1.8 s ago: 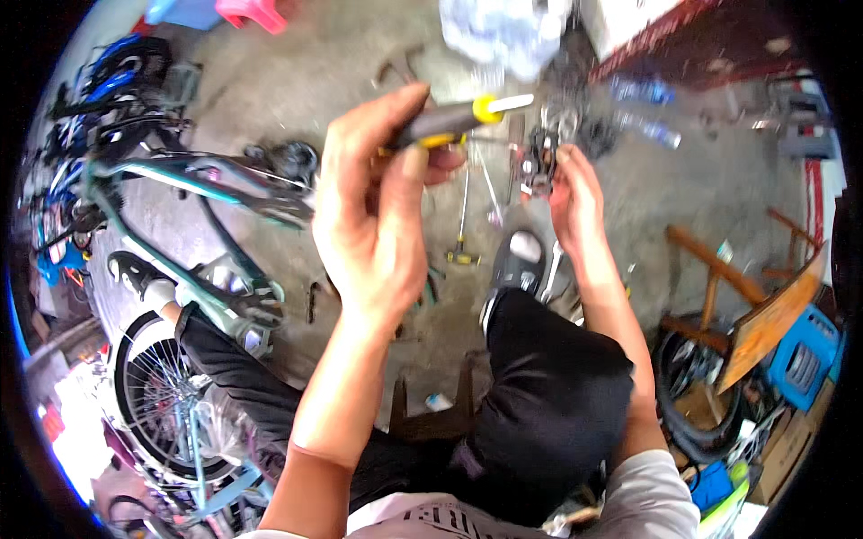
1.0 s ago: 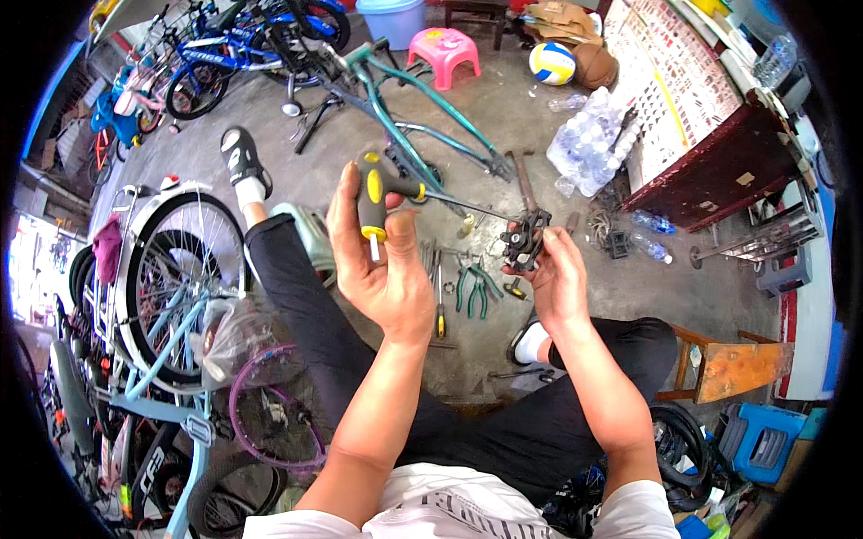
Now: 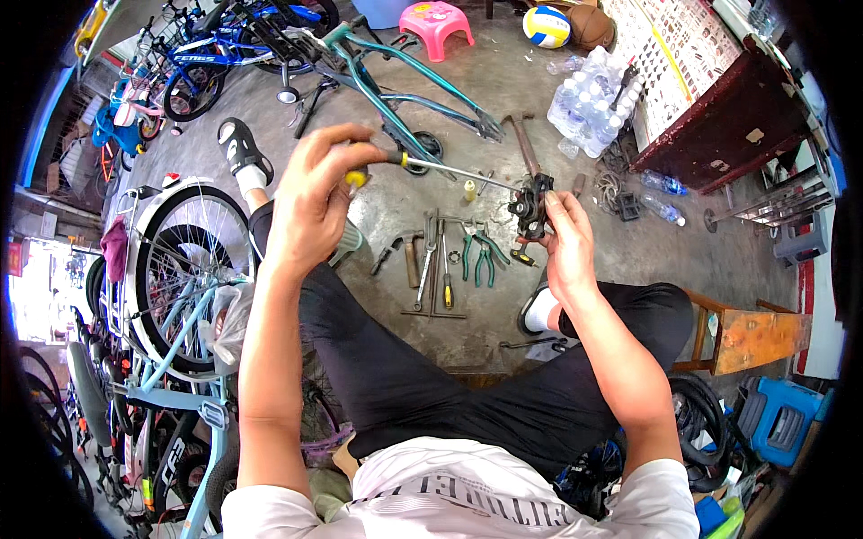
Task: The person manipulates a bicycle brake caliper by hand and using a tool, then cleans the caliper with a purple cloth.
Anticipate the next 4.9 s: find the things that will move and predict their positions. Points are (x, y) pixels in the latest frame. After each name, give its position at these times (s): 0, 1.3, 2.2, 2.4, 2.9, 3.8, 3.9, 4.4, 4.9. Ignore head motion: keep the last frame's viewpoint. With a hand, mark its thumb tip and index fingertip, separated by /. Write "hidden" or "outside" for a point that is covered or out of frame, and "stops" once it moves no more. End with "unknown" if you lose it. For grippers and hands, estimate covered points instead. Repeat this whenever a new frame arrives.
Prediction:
black and yellow T-handle hex key: (383, 156) (359, 176) (367, 190) (375, 198) (380, 169) (377, 186) (378, 183) (389, 175) (385, 136)
black bicycle brake caliper: (531, 206) (527, 203) (511, 232) (516, 231) (523, 222) (518, 234) stops
left hand: (348, 178)/(379, 149) (362, 184)/(343, 155) (340, 169)/(383, 168) (353, 180)/(383, 181) (369, 185)/(361, 156) (336, 144)/(389, 138) (335, 149)/(387, 147) (354, 180)/(369, 156) (341, 157)/(375, 131)
right hand: (551, 194)/(541, 205) (533, 201)/(530, 211) (517, 204)/(515, 221) (523, 202)/(521, 220) (537, 197)/(526, 210) (530, 205)/(515, 221) stops

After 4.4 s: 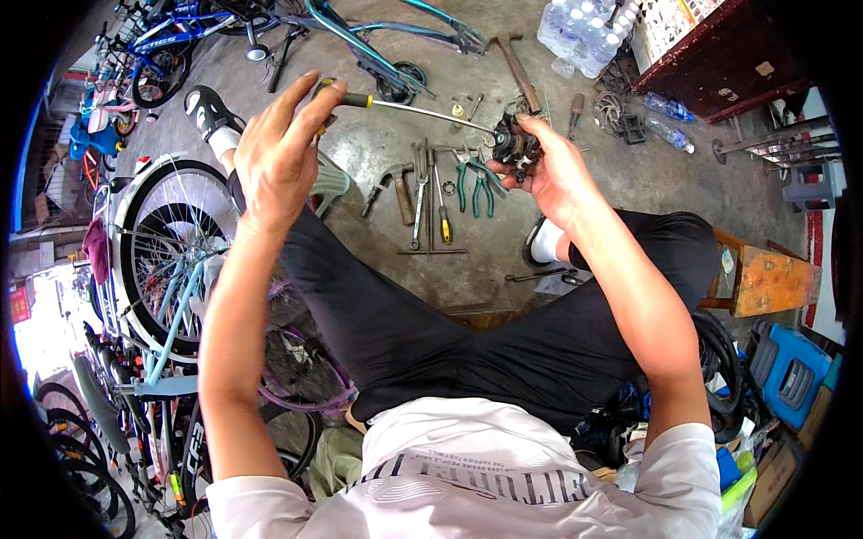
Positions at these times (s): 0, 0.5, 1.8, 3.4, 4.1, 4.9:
black and yellow T-handle hex key: (351, 98) (342, 59) (380, 118) (494, 180) (439, 187) (444, 194)
black bicycle brake caliper: (515, 144) (509, 146) (545, 131) (569, 130) (486, 164) (488, 192)
left hand: (312, 111)/(324, 82) (295, 90)/(330, 56) (371, 139)/(359, 106) (475, 153)/(501, 141) (461, 167)/(482, 148) (464, 185)/(481, 170)
right hand: (526, 118)/(509, 132) (524, 117)/(505, 133) (559, 101)/(549, 93) (613, 129)/(567, 118) (483, 222)/(503, 109) (493, 241)/(487, 145)

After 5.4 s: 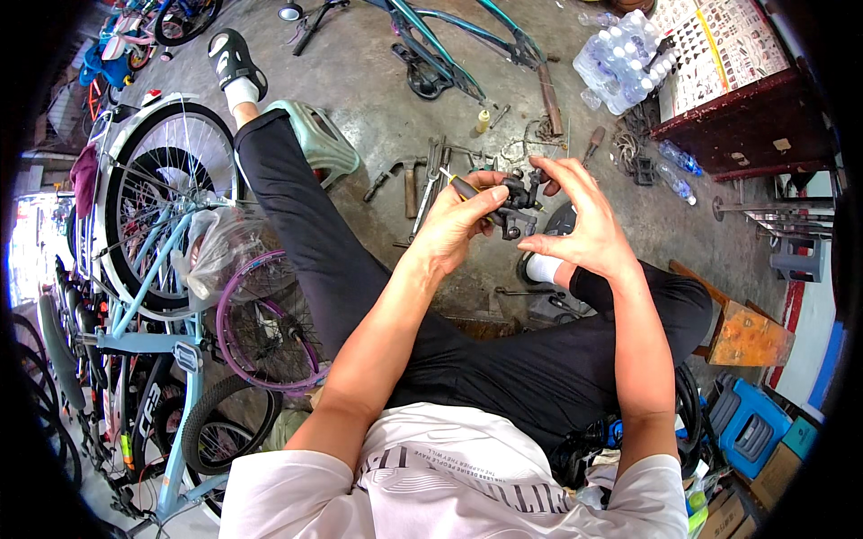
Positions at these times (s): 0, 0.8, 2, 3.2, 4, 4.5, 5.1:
black and yellow T-handle hex key: (468, 191) (467, 188) (520, 228) (522, 232) (519, 230) (516, 230) (527, 232)
black bicycle brake caliper: (518, 202) (516, 201) (550, 190) (549, 192) (551, 190) (546, 189) (556, 189)
left hand: (500, 189)/(503, 179) (513, 196)/(499, 172) (535, 222)/(519, 215) (538, 224)/(520, 214) unknown
right hand: (522, 249)/(535, 160) (525, 251)/(533, 171) (532, 216)/(542, 151) (525, 217)/(523, 189) (518, 219)/(535, 148) (516, 212)/(533, 153) (523, 210)/(547, 143)

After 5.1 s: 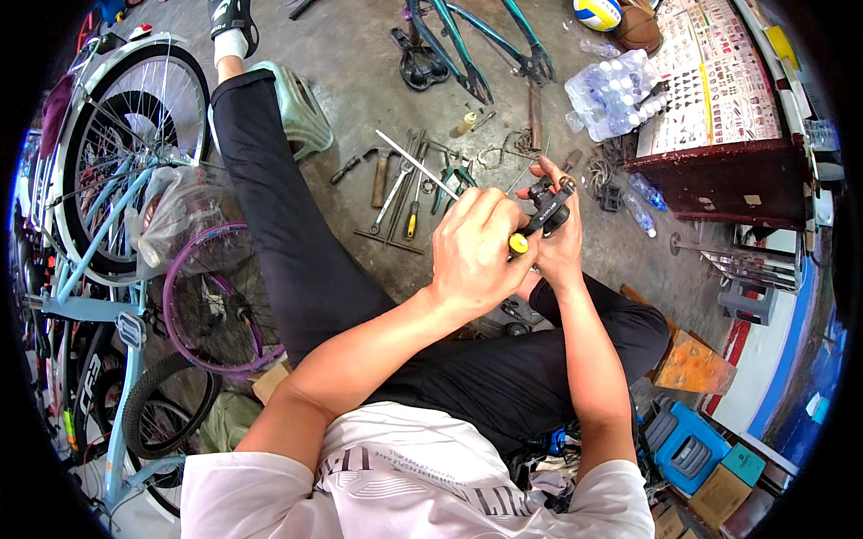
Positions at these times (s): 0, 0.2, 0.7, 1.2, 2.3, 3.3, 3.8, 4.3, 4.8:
black and yellow T-handle hex key: (516, 244) (514, 242) (516, 243) (511, 236) (514, 258) (496, 230) (488, 236) (497, 241) (503, 244)
left hand: (524, 234)/(515, 226) (521, 232)/(513, 224) (521, 232)/(512, 226) (520, 228)/(511, 221) (513, 236)/(514, 224) (512, 225)/(502, 218) (508, 225)/(504, 214) (516, 226)/(503, 220) (519, 230)/(507, 224)
right hand: (508, 219)/(543, 160) (503, 221)/(537, 160) (506, 220)/(521, 176) (501, 226)/(502, 209) (589, 209)/(546, 165) (567, 190)/(534, 174) (560, 215)/(544, 163) (518, 241)/(545, 162) (525, 238)/(536, 180)

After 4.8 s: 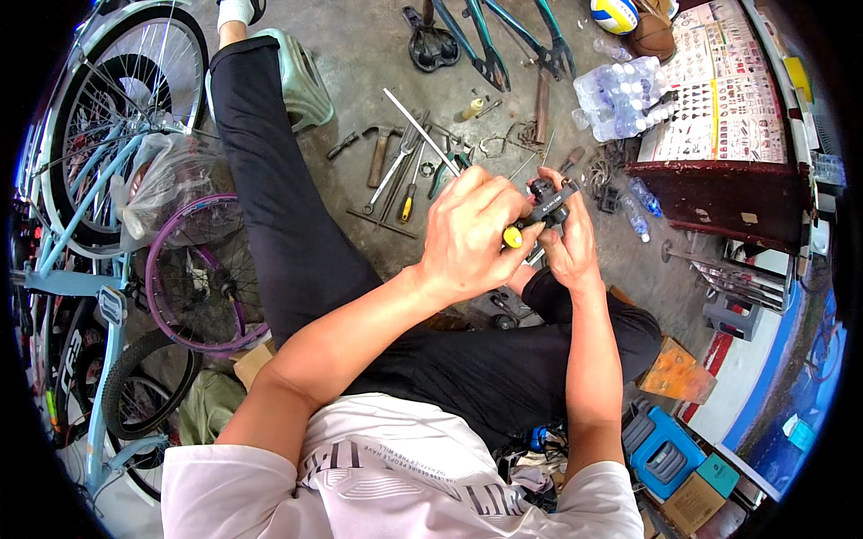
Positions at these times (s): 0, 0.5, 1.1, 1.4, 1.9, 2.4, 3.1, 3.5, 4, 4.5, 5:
black and yellow T-handle hex key: (511, 237) (501, 230) (478, 216) (477, 210) (473, 203) (467, 202) (475, 201) (478, 211) (461, 190) (468, 201) (466, 209)
black bicycle brake caliper: (547, 202) (555, 204) (539, 208) (539, 206) (536, 201) (531, 202) (535, 200) (531, 201) (530, 185) (537, 198) (529, 202)
left hand: (529, 225)/(519, 217) (527, 223)/(519, 208) (513, 214)/(512, 194) (513, 210)/(509, 179) (506, 207)/(500, 175) (502, 205)/(498, 185) (506, 204)/(502, 174) (504, 207)/(500, 184) (500, 193)/(497, 175) (508, 215)/(504, 195) (501, 220)/(498, 204)
right hand: (533, 232)/(546, 174) (572, 222)/(569, 167) (556, 219)/(557, 193) (557, 221)/(559, 192) (548, 227)/(555, 186) (547, 220)/(555, 190) (552, 216)/(557, 192) (552, 213)/(555, 188) (555, 197)/(560, 177) (556, 201)/(548, 165) (536, 208)/(546, 173)

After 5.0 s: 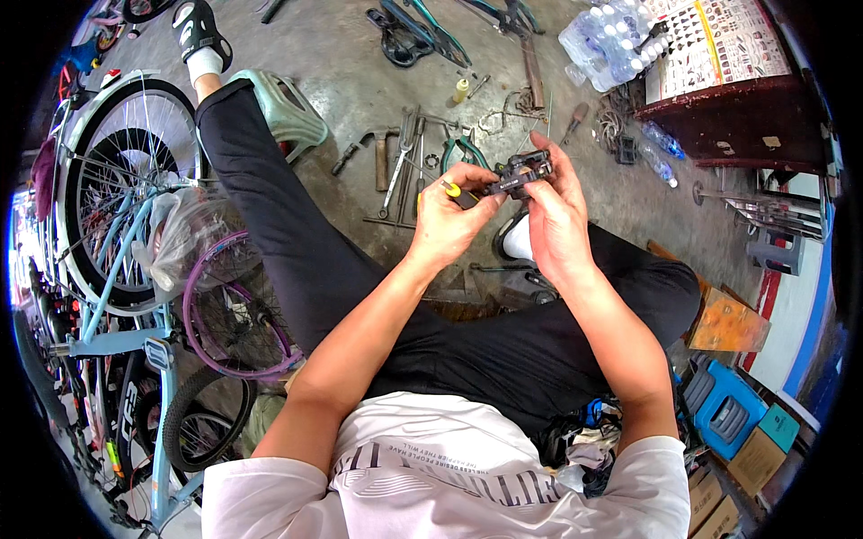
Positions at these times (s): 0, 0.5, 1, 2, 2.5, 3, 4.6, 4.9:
black and yellow T-handle hex key: (461, 195) (469, 197) (450, 182) (456, 179) (464, 185) (472, 197) (461, 178) (466, 180)
black bicycle brake caliper: (523, 174) (523, 175) (515, 164) (515, 166) (521, 157) (527, 163) (510, 161) (510, 161)
right hand: (529, 179)/(534, 139) (538, 181)/(531, 134) (558, 174)/(561, 113) (528, 194)/(536, 165) (527, 176)/(559, 126) (522, 171)/(535, 137) (552, 188)/(545, 154) (531, 202)/(506, 175)

